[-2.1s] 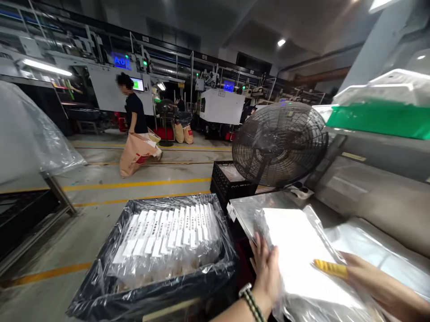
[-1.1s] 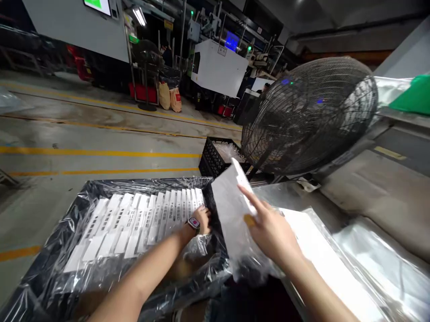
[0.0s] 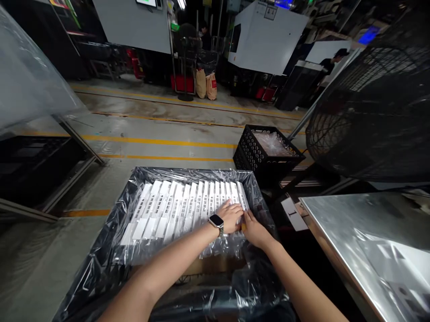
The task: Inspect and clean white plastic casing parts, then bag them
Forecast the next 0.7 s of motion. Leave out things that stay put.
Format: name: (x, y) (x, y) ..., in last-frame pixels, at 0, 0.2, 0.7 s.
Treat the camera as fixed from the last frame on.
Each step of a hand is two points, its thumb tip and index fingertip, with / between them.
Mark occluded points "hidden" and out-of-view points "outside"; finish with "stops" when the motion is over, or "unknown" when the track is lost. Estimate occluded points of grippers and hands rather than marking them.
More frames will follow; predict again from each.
left hand: (243, 228)/(244, 214) (204, 209)/(205, 195) (165, 192)/(158, 186)
right hand: (238, 226)/(239, 214) (245, 243)/(241, 214) (236, 228)/(240, 212)

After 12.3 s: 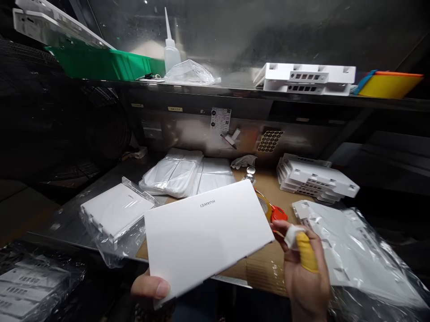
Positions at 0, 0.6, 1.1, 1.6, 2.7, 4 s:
white plastic casing: hidden (226, 248) (228, 237) (221, 231) (212, 223) (200, 235)
small white wipe: (292, 236) (290, 232) (279, 223) (280, 214) hidden (277, 214)
right hand: (297, 234)/(292, 228) (296, 234)/(292, 227) (282, 231)/(283, 224) (278, 222)/(278, 214) (215, 273)/(209, 268) (282, 222)/(277, 214)

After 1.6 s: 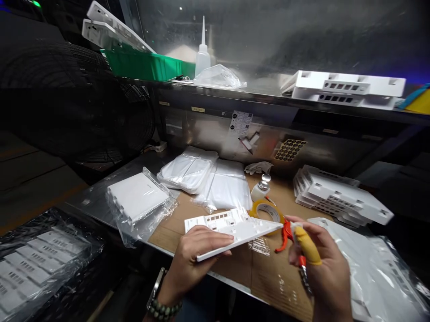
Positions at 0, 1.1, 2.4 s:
white plastic casing: (232, 233) (224, 223) (209, 234)
left hand: (223, 251)/(234, 245) (204, 207)/(190, 191) (174, 214)/(163, 203)
right hand: (293, 235)/(292, 227) (224, 273)/(219, 266) (297, 236)/(292, 226)

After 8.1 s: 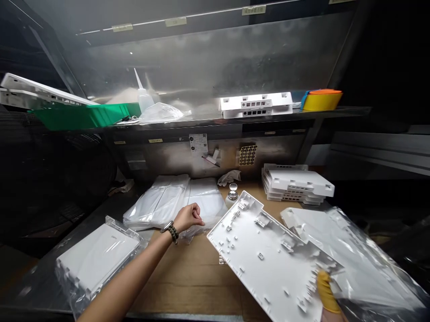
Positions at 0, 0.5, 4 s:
white plastic casing: (272, 258) (272, 261) (169, 278)
clear plastic bag: (204, 213) (202, 216) (178, 277)
left hand: (205, 216)/(203, 216) (206, 215)/(205, 213) (151, 303)/(155, 279)
right hand: (296, 242)/(292, 239) (299, 277)/(291, 281) unknown

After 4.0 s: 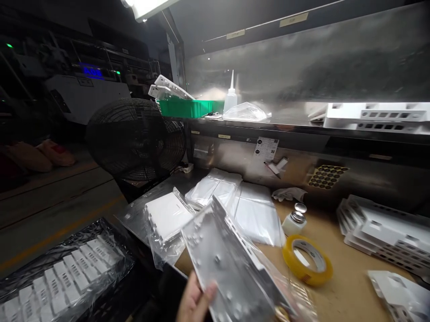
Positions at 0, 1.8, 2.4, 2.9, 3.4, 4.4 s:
white plastic casing: (228, 268) hidden hidden (221, 232) stops
white plastic casing: hidden hidden hidden (299, 305) (281, 307) outside
clear plastic bag: (239, 273) hidden hidden (222, 239) stops

